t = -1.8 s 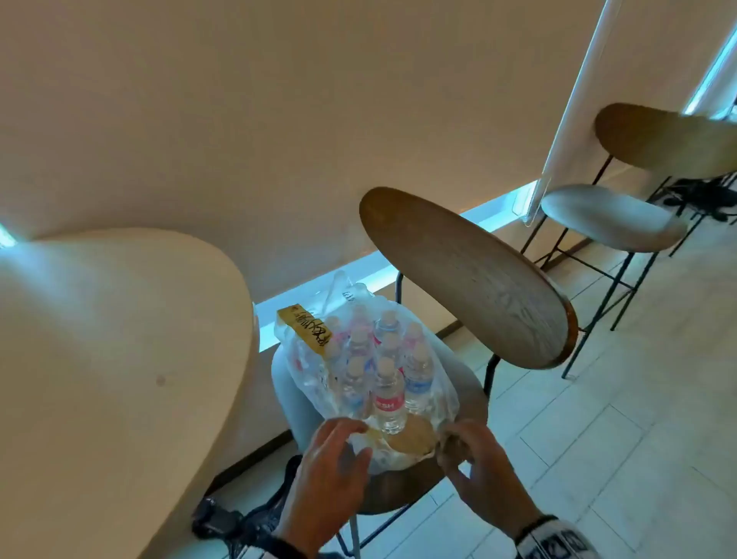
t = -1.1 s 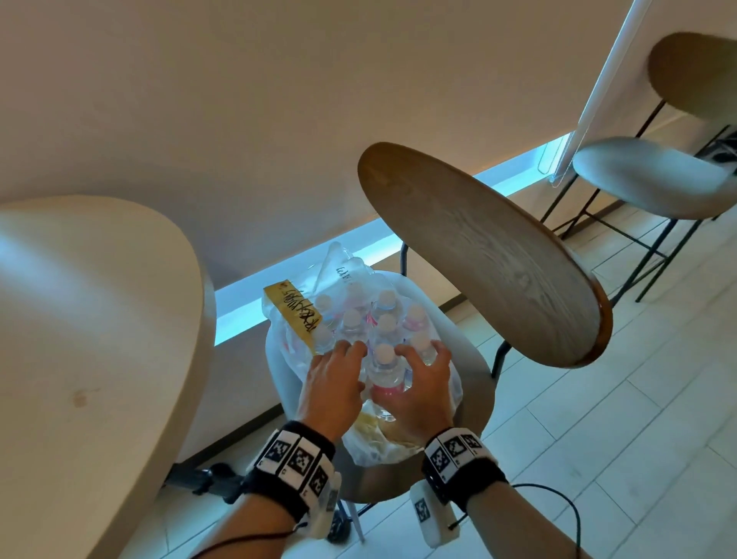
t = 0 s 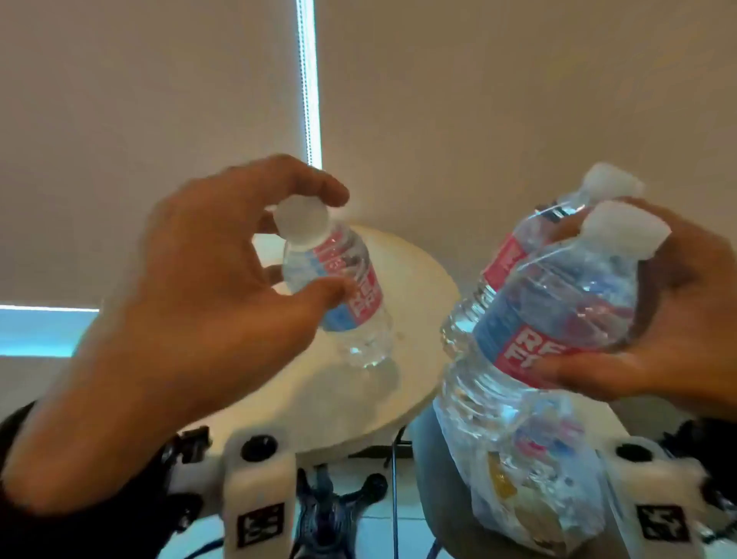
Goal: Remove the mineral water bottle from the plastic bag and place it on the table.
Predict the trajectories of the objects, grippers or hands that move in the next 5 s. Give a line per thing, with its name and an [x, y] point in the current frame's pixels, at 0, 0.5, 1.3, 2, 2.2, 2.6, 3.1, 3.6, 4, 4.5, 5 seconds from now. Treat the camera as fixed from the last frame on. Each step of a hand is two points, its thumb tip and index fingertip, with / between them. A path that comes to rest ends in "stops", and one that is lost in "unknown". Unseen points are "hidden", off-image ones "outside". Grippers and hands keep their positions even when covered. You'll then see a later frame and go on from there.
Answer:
water bottle with pink and blue label: [337, 286] [123, 282] [125, 258] hidden hidden hidden hidden hidden [127, 240] stops
water bottle with pink and blue label: [424, 396] [171, 322] [145, 290] [157, 267] stops
water bottle with pink and blue label: [462, 351] [226, 251] [198, 233] [199, 239] stops
water bottle with pink and blue label: hidden hidden hidden hidden hidden [521, 409] [535, 447] [563, 399] [318, 346] [197, 327] [204, 310]
water bottle with pink and blue label: hidden hidden hidden hidden hidden [570, 428] [580, 454] [666, 339] [431, 269] [262, 282] [252, 273]
left hand: [361, 292]/[356, 202] [126, 256]/[117, 192] [136, 241]/[104, 172] [456, 478]/[457, 471] [566, 483]/[567, 455] [557, 443]/[548, 392] [557, 462]/[554, 422] [621, 427]/[604, 321] [364, 364]/[312, 226] [215, 304]/[154, 219] [228, 300]/[150, 222]

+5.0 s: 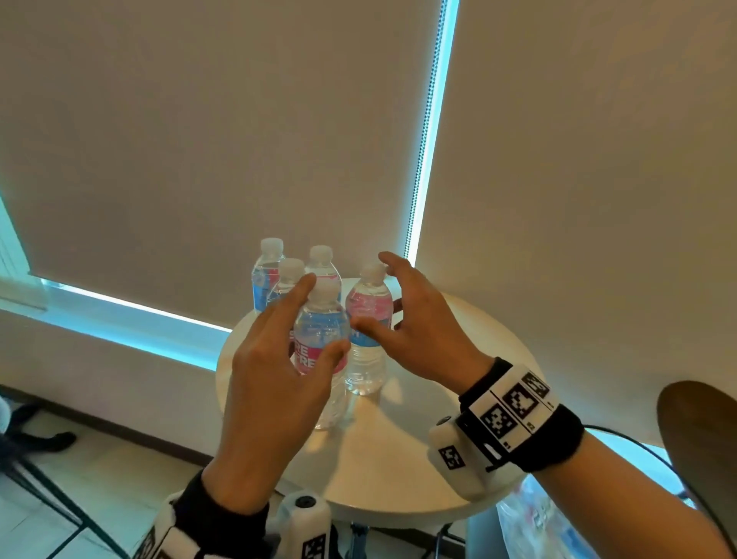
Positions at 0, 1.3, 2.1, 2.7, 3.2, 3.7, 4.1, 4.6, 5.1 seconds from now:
water bottle with pink and blue label: [367, 328] hidden hidden hidden [375, 299] stops
water bottle with pink and blue label: hidden hidden [587, 555] [632, 555] [617, 451] [413, 366] [389, 344] [380, 358] [380, 358]
water bottle with pink and blue label: hidden [651, 553] [649, 538] outside [731, 413] [467, 346] [425, 333] [427, 314] [427, 314]
left hand: [350, 349]/[310, 278] outside/[610, 501] outside/[618, 532] outside/[671, 516] [735, 495]/[695, 377] [482, 373]/[440, 296] [452, 355]/[396, 286] [451, 363]/[405, 305] outside
right hand: [350, 322]/[377, 254] outside/[668, 508] [618, 539]/[656, 528] outside [732, 427]/[735, 357] [452, 340]/[468, 309] [406, 325]/[421, 297] [461, 333]/[476, 292] [649, 556]/[656, 546]

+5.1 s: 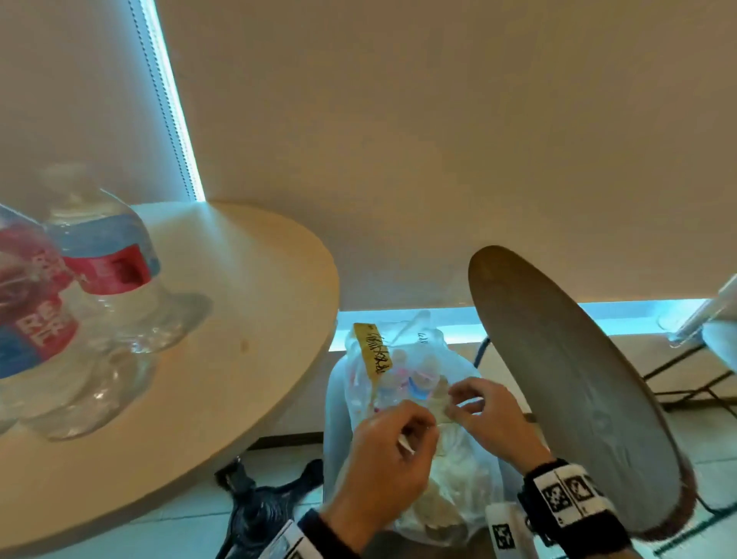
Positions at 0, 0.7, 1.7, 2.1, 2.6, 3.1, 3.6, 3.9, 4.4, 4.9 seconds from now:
water bottle with pink and blue label: hidden [380, 396] [419, 407] [273, 330] [150, 297] [157, 266] [142, 302] stops
water bottle with pink and blue label: [421, 378] [424, 382] [499, 358] [370, 248] [214, 245] [199, 216] stops
water bottle with pink and blue label: hidden hidden hidden hidden hidden hidden hidden hidden [392, 384] [378, 367]
water bottle with pink and blue label: hidden hidden hidden hidden hidden hidden hidden hidden [414, 394] [402, 370]
left hand: [436, 431]/[437, 430] [406, 430]/[385, 385] [456, 424]/[434, 362] [325, 336]/[259, 215] [157, 279]/[86, 190] [162, 265]/[84, 181] [201, 324]/[152, 274] [408, 434]/[407, 421] [402, 409]/[375, 368] [387, 391]/[378, 339]
right hand: [441, 409]/[447, 399] [409, 396]/[430, 368] [492, 368]/[520, 319] [356, 227]/[386, 152] [161, 232]/[191, 181] [161, 216]/[180, 176] [237, 213]/[268, 178] [413, 328]/[422, 320] [407, 408]/[409, 377] [391, 388]/[397, 363]

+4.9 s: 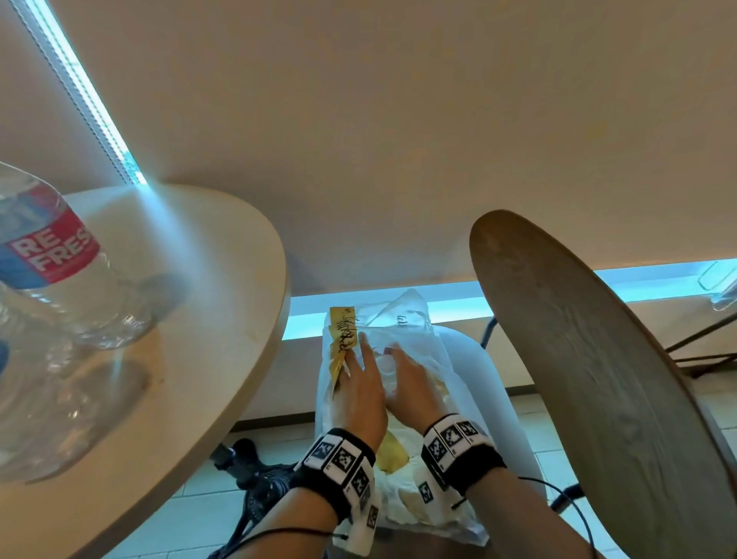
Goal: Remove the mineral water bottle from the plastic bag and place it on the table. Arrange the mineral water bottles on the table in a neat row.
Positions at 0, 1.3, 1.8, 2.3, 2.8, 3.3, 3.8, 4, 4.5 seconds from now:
water bottle with pink and blue label: [359, 363] hidden hidden hidden outside outside outside outside outside
water bottle with pink and blue label: [388, 363] hidden hidden hidden outside outside outside outside outside

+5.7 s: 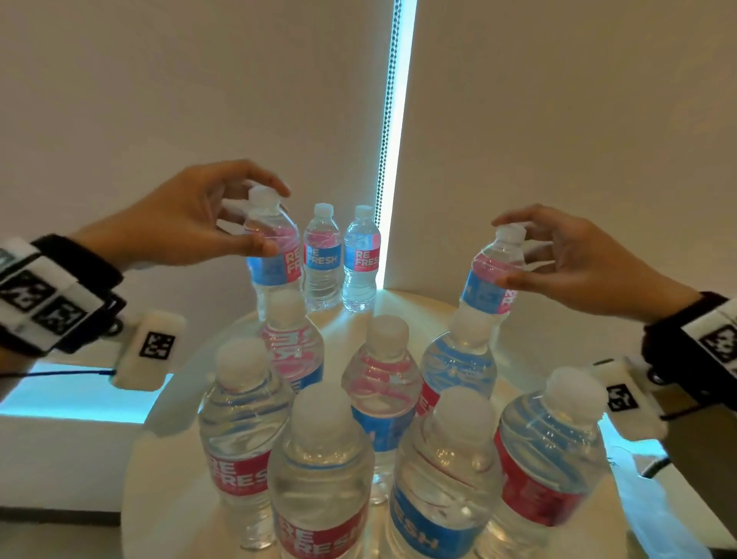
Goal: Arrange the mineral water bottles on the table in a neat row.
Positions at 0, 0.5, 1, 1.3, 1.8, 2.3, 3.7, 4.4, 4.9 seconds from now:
water bottle with pink and blue label: [274, 256] [393, 249] [403, 246] [399, 244] [390, 268] stops
water bottle with pink and blue label: [291, 349] [291, 349] [291, 349] [291, 349] [291, 349] [291, 349] [316, 280] [319, 274] [331, 254]
water bottle with pink and blue label: [457, 367] [457, 367] [457, 367] [457, 367] [457, 367] [457, 367] [375, 275] [360, 278] [357, 278]
water bottle with pink and blue label: [492, 282] [458, 272] [441, 265] [437, 265] [438, 263] [442, 233] stops
left hand: [282, 247]/[290, 194] [403, 249]/[415, 212] [425, 256]/[425, 219] [418, 250]/[417, 216] [413, 238]/[419, 191] [299, 224]/[310, 192] [332, 244]/[332, 207] [338, 242]/[329, 213] [294, 227]/[280, 195]
right hand: [501, 280]/[490, 228] [456, 254]/[461, 218] [438, 251]/[442, 217] [432, 249]/[437, 215] [435, 254]/[445, 210] [500, 249]/[502, 216] [368, 255]/[370, 222] [347, 256]/[358, 223] [372, 247]/[377, 214]

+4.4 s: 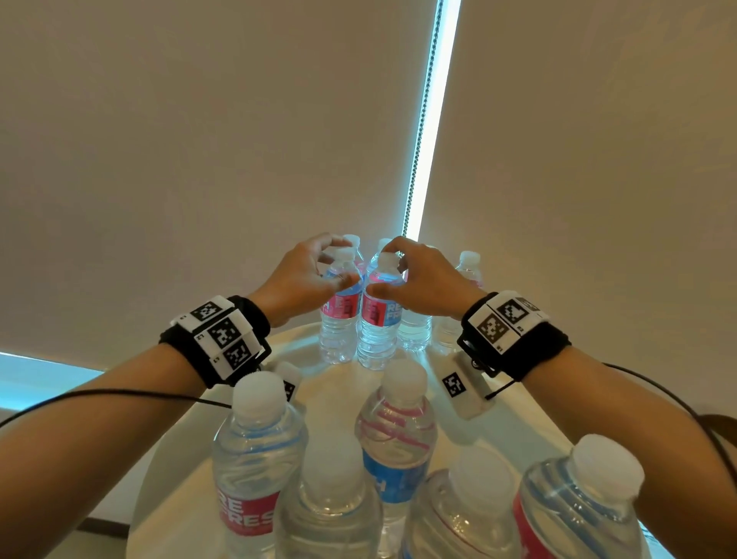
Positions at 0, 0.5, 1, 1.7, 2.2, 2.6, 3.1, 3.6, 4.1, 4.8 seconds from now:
water bottle with pink and blue label: [258, 478] [258, 478] [258, 478] [323, 371] [414, 324] [425, 321] [425, 317] [431, 323] stops
water bottle with pink and blue label: [340, 305] [352, 290] stops
water bottle with pink and blue label: [329, 507] [329, 507] [329, 507] [329, 507] [329, 507] [329, 507] [329, 507] [329, 507] [329, 507] [323, 390]
water bottle with pink and blue label: [395, 444] [395, 444] [395, 444] [429, 381] [464, 332] [472, 326] [475, 325] [484, 340] stops
water bottle with pink and blue label: [579, 507] [579, 507] [579, 507] [579, 507] [579, 507] [579, 507] [579, 507] [579, 507] [579, 507] [501, 396]
left hand: [360, 274]/[354, 244] [319, 259]/[308, 227] [249, 495]/[283, 343] [332, 396]/[354, 298] [435, 327]/[432, 267] [449, 319]/[438, 262] [446, 317]/[438, 259] [437, 303]/[425, 245] outside/[345, 403] [337, 439]/[337, 296]
right hand: [369, 288]/[381, 255] [394, 283]/[400, 249] [434, 420]/[364, 356] [450, 366]/[425, 314] [462, 318]/[463, 279] [456, 308]/[469, 279] [458, 307]/[470, 282] [515, 299]/[534, 273] outside/[625, 401] [503, 444]/[520, 329]

